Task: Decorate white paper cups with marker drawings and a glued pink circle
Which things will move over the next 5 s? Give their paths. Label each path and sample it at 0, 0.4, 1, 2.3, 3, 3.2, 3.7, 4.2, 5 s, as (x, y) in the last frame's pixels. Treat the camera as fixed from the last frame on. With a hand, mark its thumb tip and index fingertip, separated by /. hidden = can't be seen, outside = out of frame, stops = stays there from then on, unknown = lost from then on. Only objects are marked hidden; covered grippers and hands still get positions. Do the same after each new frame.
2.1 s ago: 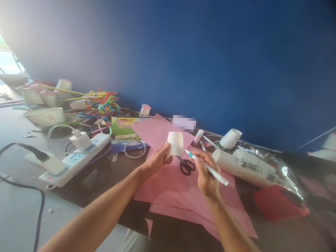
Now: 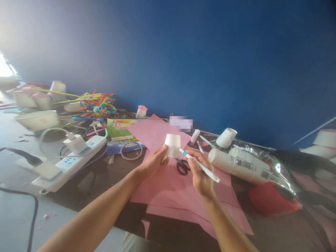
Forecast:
white marker with teal band: (200, 165) (199, 165) (198, 164) (196, 166) (192, 167) (193, 168) (192, 167) (192, 168) (200, 162)
right hand: (191, 158)/(187, 154) (190, 157)/(186, 154) (188, 158)/(185, 154) (187, 159)/(183, 157) (183, 161)/(180, 156) (184, 161)/(180, 158) (182, 162)/(179, 158) (183, 162)/(179, 159) (191, 155)/(188, 152)

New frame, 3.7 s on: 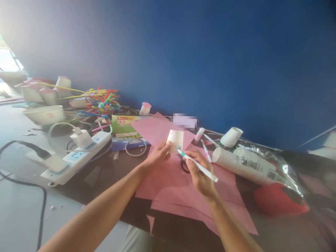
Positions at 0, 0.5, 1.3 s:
white marker with teal band: (198, 165) (198, 166) (206, 160)
right hand: (187, 160)/(184, 155) (188, 160)/(185, 157) (197, 153)/(193, 150)

